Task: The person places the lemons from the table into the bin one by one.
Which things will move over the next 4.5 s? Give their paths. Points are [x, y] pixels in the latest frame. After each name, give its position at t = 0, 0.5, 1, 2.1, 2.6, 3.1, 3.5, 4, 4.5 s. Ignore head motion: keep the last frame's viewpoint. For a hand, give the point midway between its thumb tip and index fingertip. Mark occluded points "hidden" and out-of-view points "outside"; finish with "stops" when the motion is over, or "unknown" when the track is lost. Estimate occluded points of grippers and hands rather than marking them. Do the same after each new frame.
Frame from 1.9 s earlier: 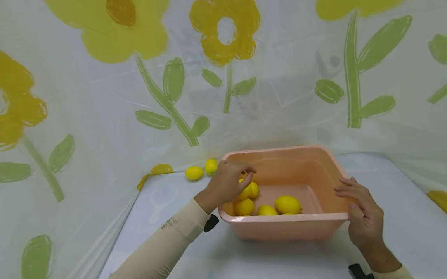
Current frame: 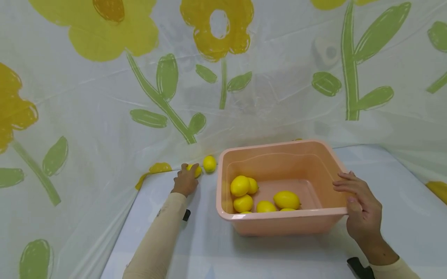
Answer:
yellow lemon: [194, 170] [194, 174] [192, 178] [193, 182] [195, 181] [194, 176] [198, 176] [203, 174] [212, 172]
left hand: [196, 173] [194, 174] [191, 179] [193, 182] [194, 181] [194, 173] [198, 172] [205, 171] [214, 169]

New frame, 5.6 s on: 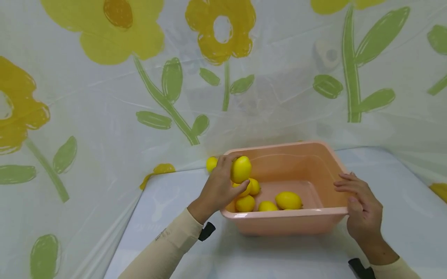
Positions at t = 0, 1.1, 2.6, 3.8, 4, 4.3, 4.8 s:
yellow lemon: [241, 170] [255, 189] [253, 197] [252, 201] [252, 201] [256, 203] [261, 204]
left hand: [243, 169] [258, 192] [256, 199] [254, 200] [254, 200] [256, 204] [260, 204]

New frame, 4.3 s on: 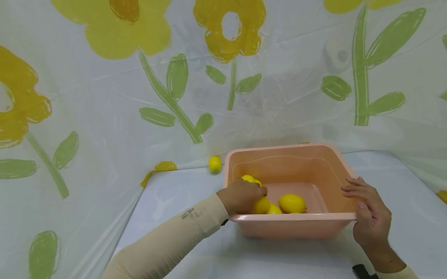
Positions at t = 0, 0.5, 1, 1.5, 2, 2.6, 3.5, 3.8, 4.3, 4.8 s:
left hand: [260, 206] [264, 207] [266, 207] [267, 188] [240, 160] [216, 156] [217, 164] [218, 166] [216, 167] [215, 170]

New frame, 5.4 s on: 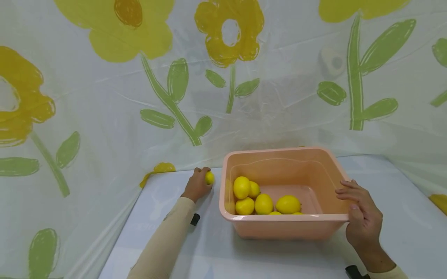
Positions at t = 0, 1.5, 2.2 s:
yellow lemon: [208, 178] [249, 172] [251, 197]
left hand: [209, 177] [253, 175] [254, 200]

